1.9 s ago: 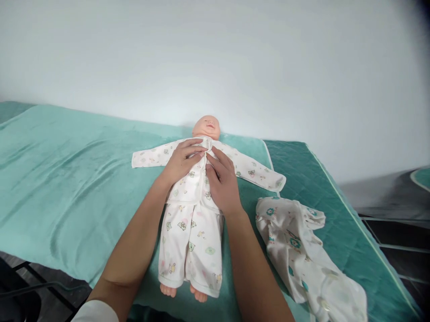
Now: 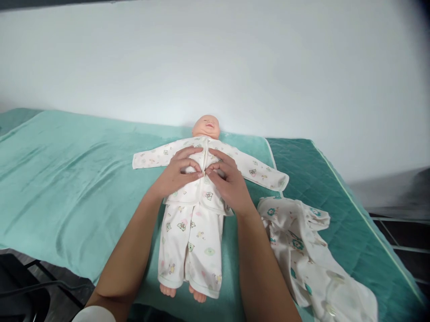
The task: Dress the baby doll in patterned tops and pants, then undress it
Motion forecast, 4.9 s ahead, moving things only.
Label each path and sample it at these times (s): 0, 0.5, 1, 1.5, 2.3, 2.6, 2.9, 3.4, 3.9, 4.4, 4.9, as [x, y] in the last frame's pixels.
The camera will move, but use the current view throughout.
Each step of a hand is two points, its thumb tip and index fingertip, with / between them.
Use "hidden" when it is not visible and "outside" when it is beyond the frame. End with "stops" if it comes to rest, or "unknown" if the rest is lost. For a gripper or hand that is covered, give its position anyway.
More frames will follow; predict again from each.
baby doll with white cloth body: [199, 179] [199, 179] [199, 179] [199, 179] [199, 179] [199, 179] [199, 179] [199, 179] [199, 179] [199, 185] [206, 184]
white baby top with pastel bear print: [200, 184] [200, 184] [199, 185] [199, 185] [184, 175] [165, 168] [174, 172] [169, 174] [167, 175] [167, 177] [172, 175]
left hand: [204, 173]/[203, 176] [205, 174]/[203, 177] [204, 174]/[201, 178] [203, 173]/[201, 177] [181, 154]/[180, 157] [139, 147]/[138, 148] [179, 150]/[181, 145] [162, 147]/[168, 141] [161, 148]/[167, 143] [162, 148]/[166, 143] [152, 157]/[161, 150]
right hand: [208, 170]/[206, 173] [206, 173]/[205, 174] [205, 172]/[206, 175] [206, 173]/[207, 176] [219, 164]/[222, 167] [258, 159]/[263, 157] [226, 161]/[226, 152] [230, 152]/[221, 145] [188, 146]/[181, 143] [171, 154]/[169, 155] [183, 146]/[182, 143]

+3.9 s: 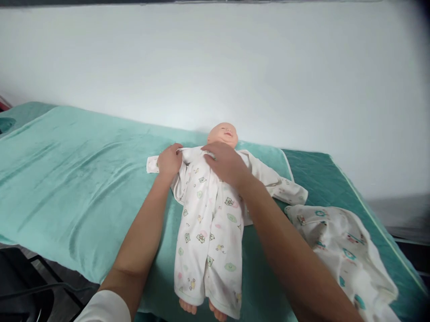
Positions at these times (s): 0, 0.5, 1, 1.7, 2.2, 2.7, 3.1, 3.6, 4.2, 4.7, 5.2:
baby doll with white cloth body: [214, 190] [214, 193] [223, 194] [220, 195] [218, 192] [217, 191] [209, 185] [210, 185] [204, 185] [200, 188] [206, 190]
white baby top with pastel bear print: [180, 181] [179, 183] [185, 183] [183, 187] [263, 205] [263, 195] [264, 195] [261, 194] [257, 191] [255, 192] [268, 198]
left hand: [177, 152]/[182, 148] [177, 152]/[181, 148] [167, 162]/[176, 155] [184, 161]/[181, 153] [187, 162]/[186, 149] [255, 167]/[253, 168] [250, 170]/[250, 165] [252, 171]/[252, 167] [236, 160]/[242, 155] [227, 160]/[234, 153] [240, 168]/[242, 162]
right hand: [208, 154]/[201, 150] [186, 159]/[184, 160] [202, 153]/[201, 150] [228, 152]/[220, 146] [258, 171]/[253, 161] [262, 168]/[259, 166] [265, 171]/[262, 164] [268, 170]/[262, 168] [275, 170]/[269, 167] [277, 168]/[280, 162] [267, 164]/[260, 152]

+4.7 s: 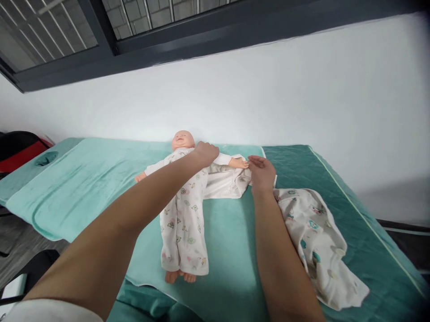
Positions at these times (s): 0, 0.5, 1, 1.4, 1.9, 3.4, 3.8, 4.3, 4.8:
white baby pants with pastel bear print: [183, 216] [183, 216] [187, 209] [185, 212] [185, 215] [187, 229] [187, 228] [189, 208] [192, 214]
left hand: [205, 161]/[212, 155] [219, 167]/[222, 162] [182, 161]/[184, 156] [188, 164]/[185, 163] [186, 168]/[180, 171] [180, 197]/[173, 194] [177, 194]/[171, 193] [184, 176]/[179, 176] [185, 211]/[178, 204]
right hand: [248, 162]/[251, 158] [230, 159]/[226, 151] [206, 168]/[203, 161] [191, 161]/[195, 157] [201, 166]/[209, 178] [199, 207]/[211, 212] [197, 212]/[199, 204] [201, 192]/[208, 194] [207, 192]/[211, 196]

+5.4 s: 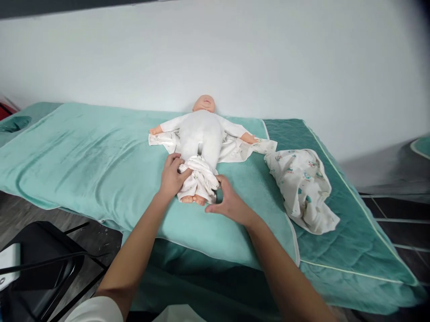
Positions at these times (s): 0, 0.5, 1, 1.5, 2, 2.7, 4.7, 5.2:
baby doll with white cloth body: [201, 136] [201, 136] [201, 136] [201, 136] [201, 136] [201, 136] [173, 133] [138, 131]
white baby pants with pastel bear print: [198, 179] [199, 182] [195, 214] [192, 295] [219, 253] [214, 157] [153, 190] [153, 190]
left hand: [190, 168]/[186, 167] [192, 208]/[186, 190] [179, 242]/[179, 221] unknown
right hand: [203, 205]/[209, 181] [199, 199]/[210, 185] [194, 265]/[202, 230] unknown

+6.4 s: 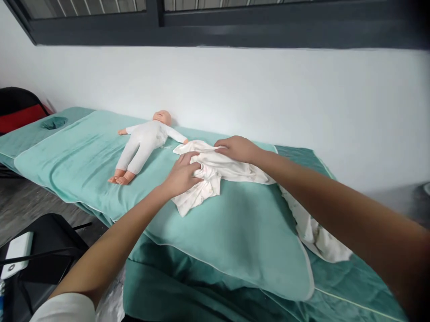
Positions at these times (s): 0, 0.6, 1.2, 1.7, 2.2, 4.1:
white baby top with pastel bear print: [232, 166] [251, 188] [168, 189] [35, 225] [32, 264] [60, 248]
white baby pants with pastel bear print: [198, 186] [234, 168] [160, 187] [30, 222] [32, 262] [61, 242]
left hand: [202, 178]/[200, 175] [215, 160]/[220, 137] [166, 189]/[157, 163] [25, 220]/[4, 216] [42, 258]/[32, 250] [213, 260]/[207, 267]
right hand: [216, 149]/[214, 151] [249, 185]/[244, 173] [159, 183]/[158, 174] [182, 202]/[181, 199] [201, 204]/[198, 202] unknown

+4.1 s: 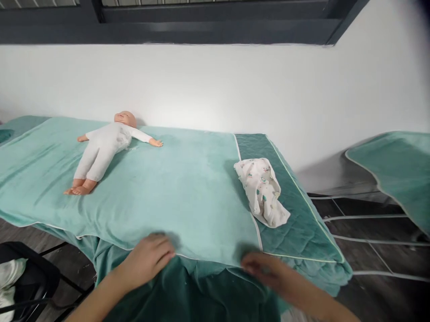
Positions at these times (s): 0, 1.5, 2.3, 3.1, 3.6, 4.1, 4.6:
white baby pants with teal print: [262, 190] [215, 168] [196, 165] [269, 182] [257, 187] [284, 198] [284, 198]
white baby top with teal print: hidden [231, 192] [218, 188] [211, 186] [210, 187] [197, 183] [197, 169]
left hand: [173, 251]/[171, 259] [197, 167]/[193, 170] [195, 171]/[187, 167] [191, 166]/[190, 165] [193, 169]/[191, 167] [209, 154]/[208, 157] [154, 119]/[160, 116]

